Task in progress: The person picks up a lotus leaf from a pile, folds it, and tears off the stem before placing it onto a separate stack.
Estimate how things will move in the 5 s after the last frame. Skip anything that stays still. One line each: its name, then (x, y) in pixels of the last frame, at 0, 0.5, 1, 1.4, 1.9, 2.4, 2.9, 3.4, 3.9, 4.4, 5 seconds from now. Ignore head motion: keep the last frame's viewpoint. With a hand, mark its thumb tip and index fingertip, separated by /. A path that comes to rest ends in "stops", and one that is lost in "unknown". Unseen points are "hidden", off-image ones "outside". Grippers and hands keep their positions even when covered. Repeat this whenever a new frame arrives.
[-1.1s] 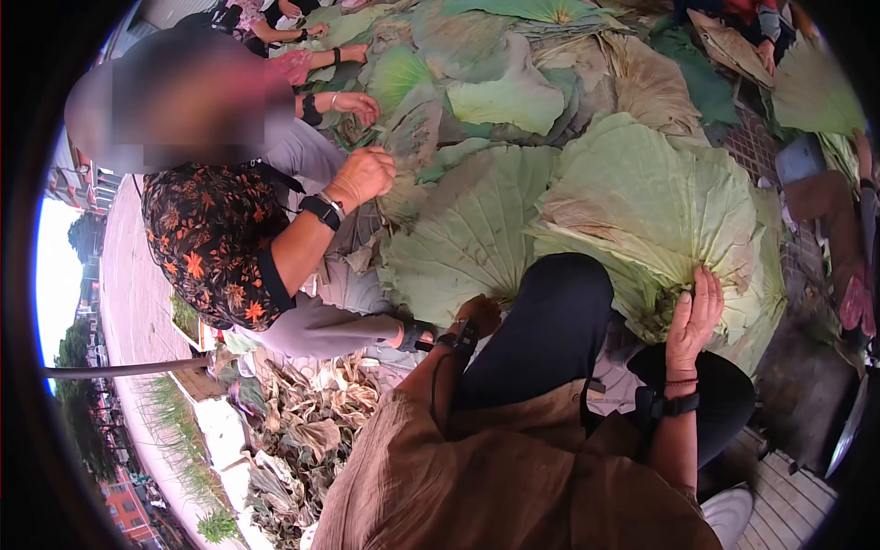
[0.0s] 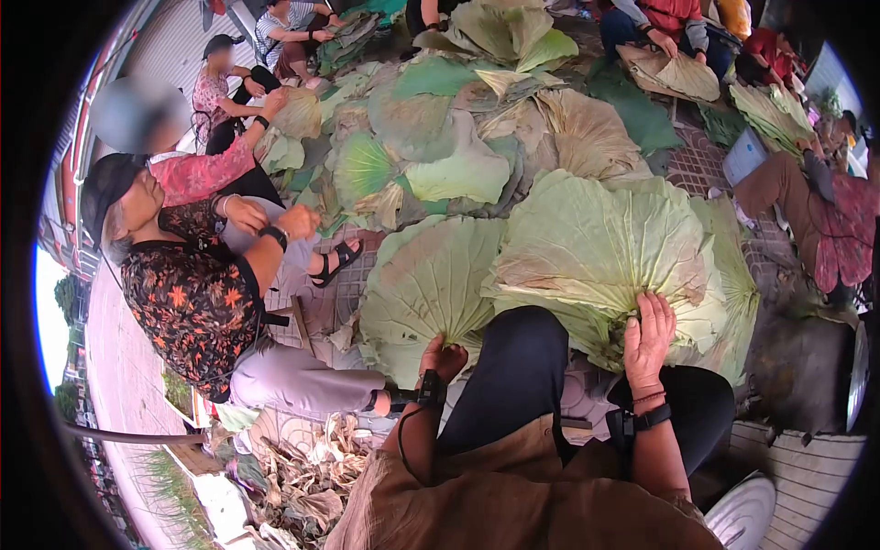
pale green lotus leaf with brown spots: (429, 282) (393, 236) (519, 105) (605, 208) (609, 236) (590, 243) stops
left hand: (440, 334)/(445, 333) (388, 280)/(397, 272) (564, 211)/(580, 180) (621, 291)/(621, 288) (624, 304)/(616, 314) (418, 310)/(421, 313) (442, 383)/(443, 386) (473, 364)/(483, 364) (463, 344)/(480, 340) (435, 339)/(440, 348) (435, 351)/(437, 352)
right hand: (633, 320)/(642, 296) (637, 324)/(647, 300) (641, 329)/(653, 306) (644, 332)/(657, 309) (646, 337)/(658, 308) (632, 341)/(644, 312) (620, 340)/(633, 310) (614, 334)/(629, 305) stops

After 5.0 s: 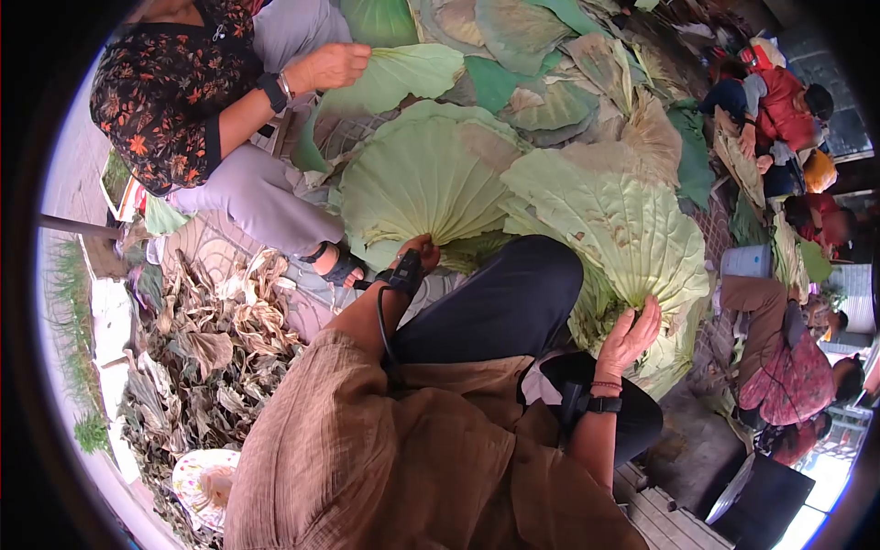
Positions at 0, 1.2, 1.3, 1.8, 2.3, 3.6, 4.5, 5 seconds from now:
pale green veined lotus leaf: (424, 179) (774, 214) (786, 270) (704, 285) (691, 306) (672, 256) (647, 224) (647, 224)
left hand: (425, 232)/(426, 234) (743, 289)/(752, 289) (755, 322)/(761, 321) (685, 308)/(675, 308) (687, 324)/(671, 326) (645, 302)/(642, 288) (430, 260)/(432, 249) (447, 233)/(435, 238)
right hand: (631, 310)/(651, 297) (637, 322)/(661, 310) (638, 324)/(663, 311) (636, 325)/(659, 315) (635, 325)/(655, 312) (660, 311)/(674, 301) (654, 305)/(663, 293) (654, 306)/(663, 295)

